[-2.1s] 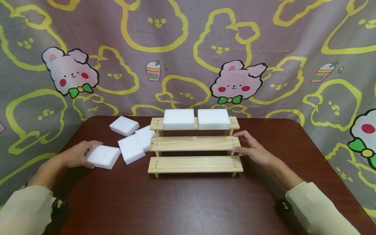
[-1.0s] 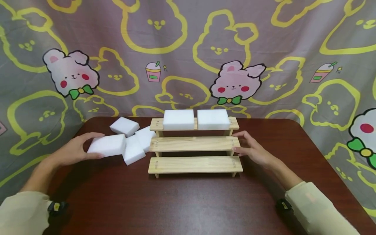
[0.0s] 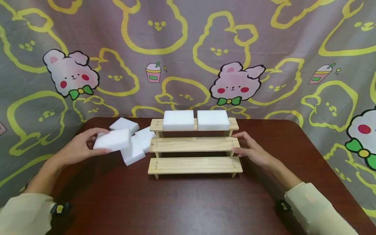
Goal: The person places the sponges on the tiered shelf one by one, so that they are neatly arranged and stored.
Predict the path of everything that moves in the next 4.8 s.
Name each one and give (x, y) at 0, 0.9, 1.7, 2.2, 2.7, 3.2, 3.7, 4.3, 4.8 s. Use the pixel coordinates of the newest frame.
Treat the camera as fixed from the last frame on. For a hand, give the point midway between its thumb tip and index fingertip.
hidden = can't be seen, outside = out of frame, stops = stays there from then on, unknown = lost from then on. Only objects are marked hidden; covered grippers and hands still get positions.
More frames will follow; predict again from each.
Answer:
white rectangular sponge: (113, 140) (124, 142) (136, 144) (141, 144) (146, 143) (148, 143) (148, 143) (150, 141) (154, 144)
left hand: (108, 142) (117, 146) (128, 146) (134, 147) (140, 146) (142, 145) (142, 145) (143, 143) (147, 146)

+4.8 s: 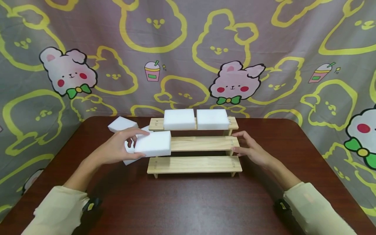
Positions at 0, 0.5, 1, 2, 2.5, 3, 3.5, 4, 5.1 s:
white rectangular sponge: (153, 144) (164, 146) (174, 147) (186, 147) (195, 148) (206, 147) (207, 147) (208, 146) (212, 142)
left hand: (146, 145) (157, 147) (168, 147) (179, 148) (187, 149) (196, 149) (198, 150) (197, 150) (202, 147)

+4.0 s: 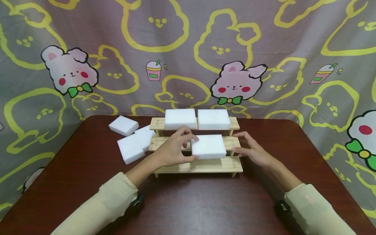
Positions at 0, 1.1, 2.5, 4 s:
white rectangular sponge: (209, 146) (213, 142) (216, 141) (216, 140)
left hand: (198, 150) (203, 147) (206, 143) (140, 141)

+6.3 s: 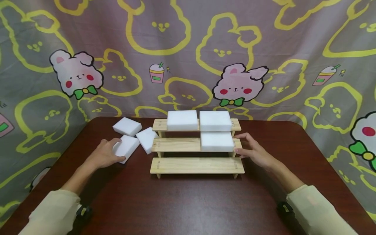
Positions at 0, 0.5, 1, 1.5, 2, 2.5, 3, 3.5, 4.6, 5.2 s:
white rectangular sponge: (126, 149) (122, 147) (120, 141) (125, 137) (130, 136) (134, 137) (135, 138) (136, 139) (137, 141) (138, 144)
left hand: (121, 150) (116, 149) (114, 144) (119, 141) (123, 141) (127, 141) (128, 142) (129, 143) (129, 145) (129, 148)

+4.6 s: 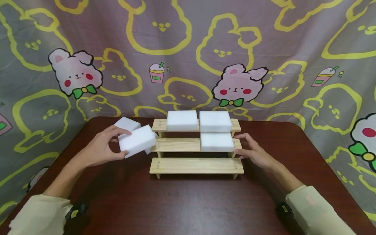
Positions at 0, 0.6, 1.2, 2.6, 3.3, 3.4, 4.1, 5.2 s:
white rectangular sponge: (137, 141) (138, 144) (146, 149) (169, 149) (170, 147) (171, 146) (174, 144) (180, 142)
left hand: (129, 145) (129, 148) (137, 153) (160, 151) (160, 151) (160, 150) (163, 149) (168, 145)

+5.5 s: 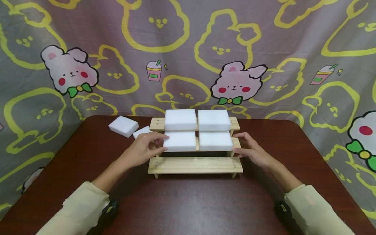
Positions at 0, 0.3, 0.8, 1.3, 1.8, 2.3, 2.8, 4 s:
white rectangular sponge: (123, 126) (123, 126) (123, 126) (123, 126) (124, 126) (122, 134) (116, 141) (119, 141)
left hand: (167, 145) (162, 143) (142, 140) (129, 132) (124, 135) (122, 136) (116, 139) (116, 144)

